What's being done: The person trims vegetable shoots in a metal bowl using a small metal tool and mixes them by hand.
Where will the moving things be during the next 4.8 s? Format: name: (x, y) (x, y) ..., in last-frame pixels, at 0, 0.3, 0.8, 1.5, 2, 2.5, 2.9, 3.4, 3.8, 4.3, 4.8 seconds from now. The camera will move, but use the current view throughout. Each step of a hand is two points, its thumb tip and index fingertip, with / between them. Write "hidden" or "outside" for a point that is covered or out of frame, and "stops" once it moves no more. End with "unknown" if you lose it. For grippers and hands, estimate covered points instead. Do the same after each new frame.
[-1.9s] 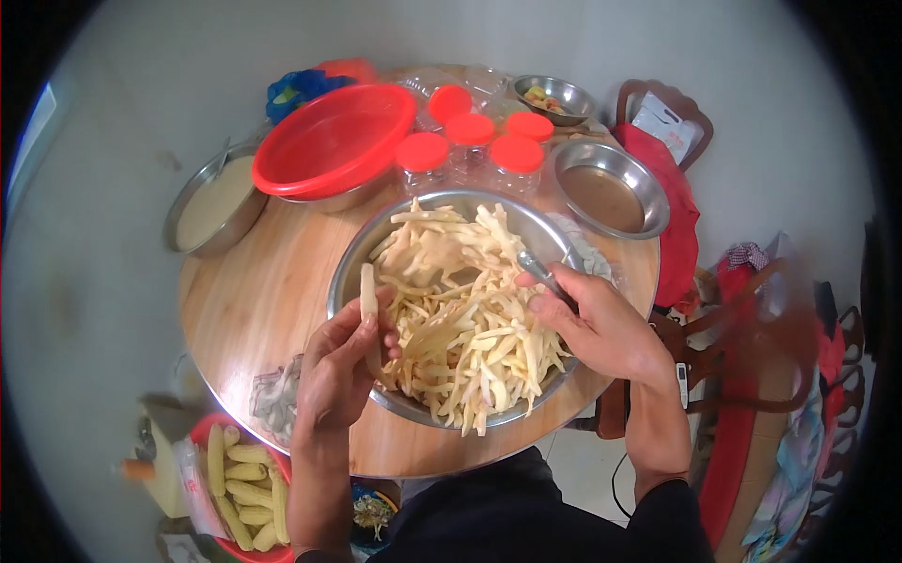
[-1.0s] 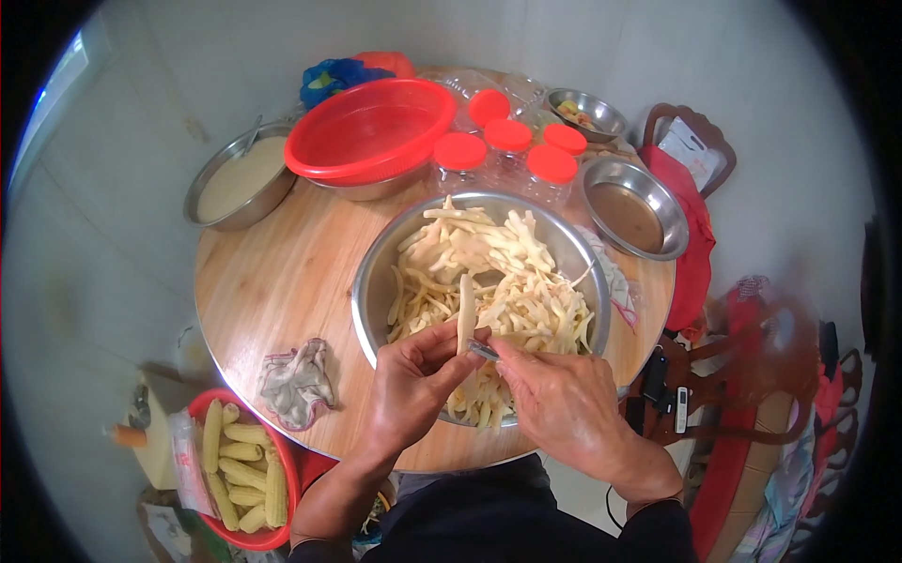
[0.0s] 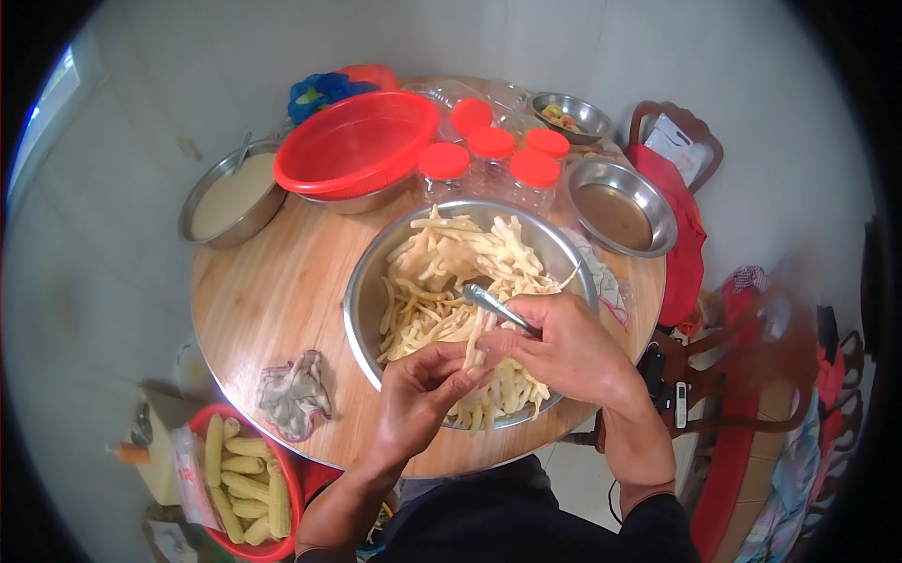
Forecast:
small metal knife tool: (502, 310) (513, 306) (582, 300) (554, 308) (551, 301) (522, 279) (476, 306) (467, 322) (468, 331) (489, 273) (517, 286)
long pale vegetable shoot: (476, 342) (450, 335) (375, 318) hidden hidden hidden hidden hidden hidden hidden hidden
thick pale vegetable shoot: hidden hidden hidden hidden hidden (409, 261) (441, 294) (448, 302) (459, 312) (460, 306) (464, 315)
left hand: (478, 372)/(480, 348) (457, 359)/(466, 345) (384, 328)/(391, 311) (383, 289)/(387, 278) (425, 291)/(425, 291) (417, 260)/(420, 252) (460, 314)/(460, 300) (459, 326)/(464, 310) (461, 338)/(460, 309) (468, 331)/(464, 317) (420, 309)/(432, 302)
right hand: (494, 335)/(508, 344) (494, 335)/(500, 343) (564, 314)/(554, 317) (530, 334)/(535, 312) (533, 319)/(528, 300) (548, 298)/(527, 271) (515, 336)/(488, 295) (505, 351)/(486, 317) (499, 356)/(490, 336) (504, 285)/(515, 292) (492, 303)/(492, 306)

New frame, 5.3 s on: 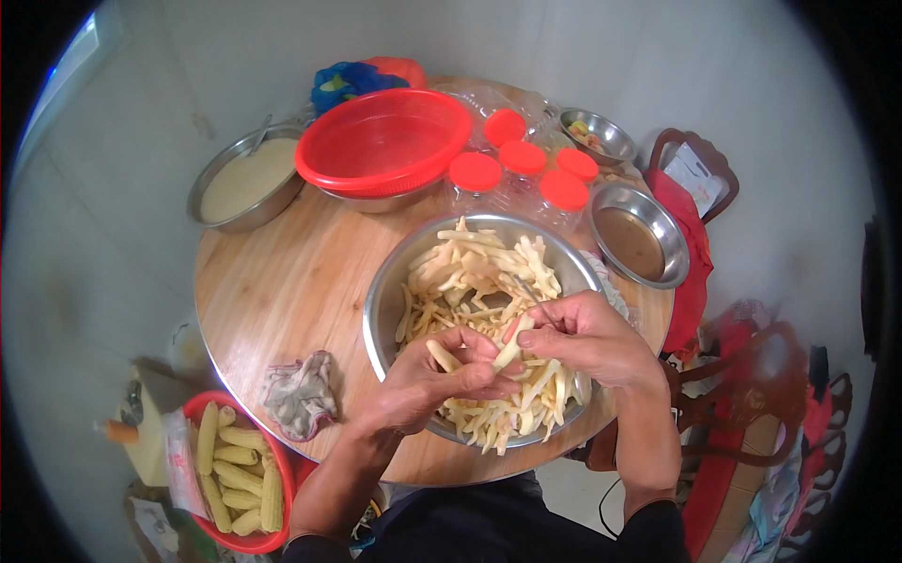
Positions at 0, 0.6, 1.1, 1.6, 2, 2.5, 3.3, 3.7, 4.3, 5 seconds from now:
small metal knife tool: (538, 305) (504, 343) (503, 350) (510, 286) (527, 313) (589, 313) (502, 368) (501, 379) (516, 326) (552, 345)
thick pale vegetable shoot: (512, 346) (483, 325) (489, 332) (502, 336) (495, 333) (440, 335) (469, 345) (475, 350) (496, 347) (494, 362)
left hand: (492, 367)/(495, 357) (485, 349)/(492, 335) (491, 354)/(493, 336) (498, 362)/(502, 344) (497, 350)/(504, 344) (435, 318)/(443, 304) (488, 374)/(480, 336) (493, 379)/(489, 352) (488, 364)/(488, 336) (486, 362)/(482, 357)
right hand: (522, 333)/(521, 344) (535, 373)/(520, 336) (537, 383)/(524, 346) (528, 303)/(532, 304) (507, 335)/(509, 340) (564, 338)/(560, 339) (536, 392)/(517, 363) (534, 404)/(518, 377) (538, 348)/(539, 350) (521, 366)/(538, 380)

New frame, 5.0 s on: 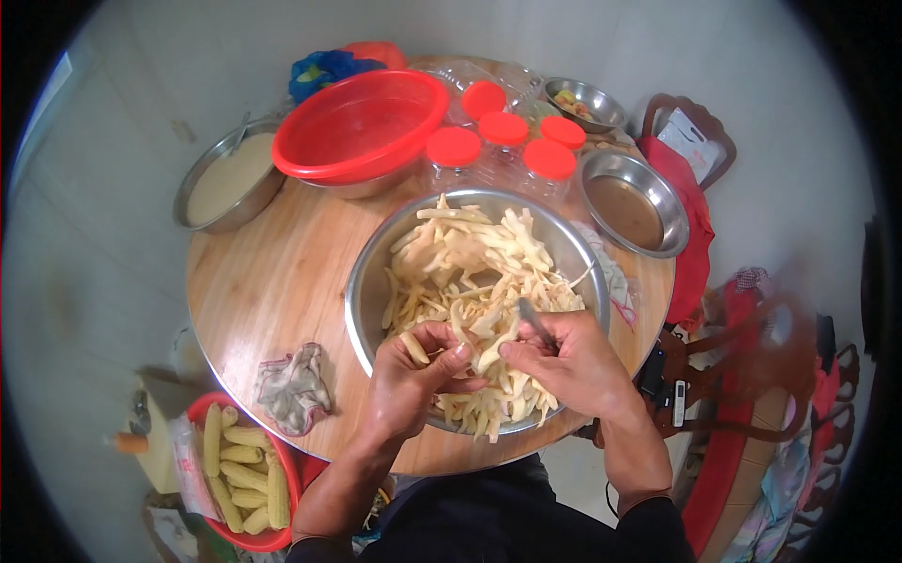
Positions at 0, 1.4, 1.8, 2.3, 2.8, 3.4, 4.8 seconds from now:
small metal knife tool: (537, 325) (512, 326) (511, 322) (514, 315) (531, 299) (489, 330) (484, 341)
left hand: (466, 346)/(463, 341) (443, 371)/(444, 331) (428, 363)/(442, 337) (415, 296)/(408, 294) (433, 293)/(435, 292) (470, 341)/(473, 318) (464, 321)/(469, 316)
right hand: (504, 349)/(524, 364) (531, 349)/(533, 352) (529, 342)/(523, 331) (529, 334)/(525, 325) (552, 322)/(539, 302) (527, 368)/(504, 319) (505, 377)/(500, 336)

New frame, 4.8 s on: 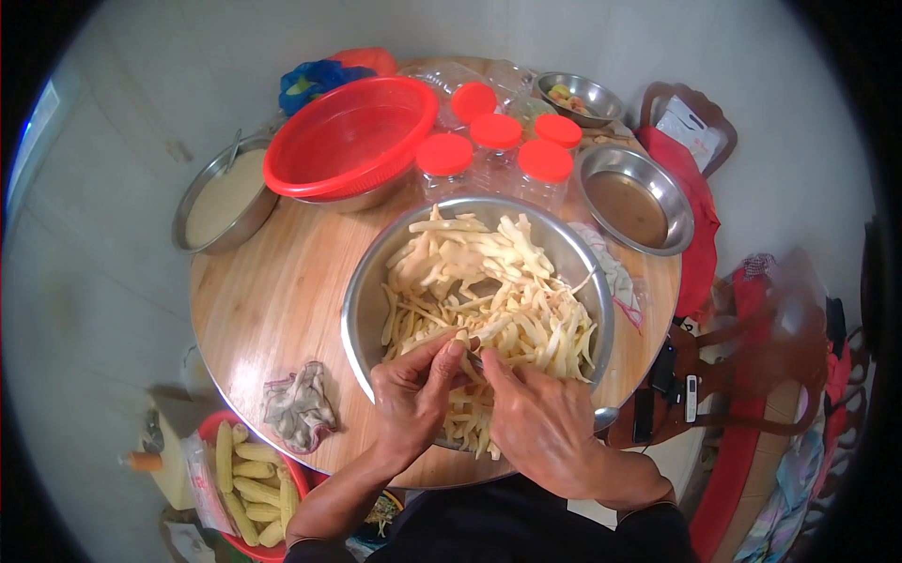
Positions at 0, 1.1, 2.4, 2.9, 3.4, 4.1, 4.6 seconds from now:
small metal knife tool: (479, 362) (489, 339) (455, 374) (460, 380) (454, 371) (482, 363) (492, 361)
short pale vegetable shoot: (464, 345) (457, 362) (439, 370) (451, 380) (440, 373) (456, 393) hidden
left hand: (456, 344)/(464, 335) (460, 363)/(465, 330) (438, 376)/(441, 336) (449, 383)/(450, 351) (443, 372)/(446, 352) (444, 387)/(446, 352) (382, 373)/(398, 349)
right hand: (502, 397)/(495, 356) (505, 362)/(513, 359) (490, 399)/(470, 363) (492, 406)/(481, 380) (477, 392)/(467, 379) (465, 380)/(487, 381) (486, 376)/(511, 377)

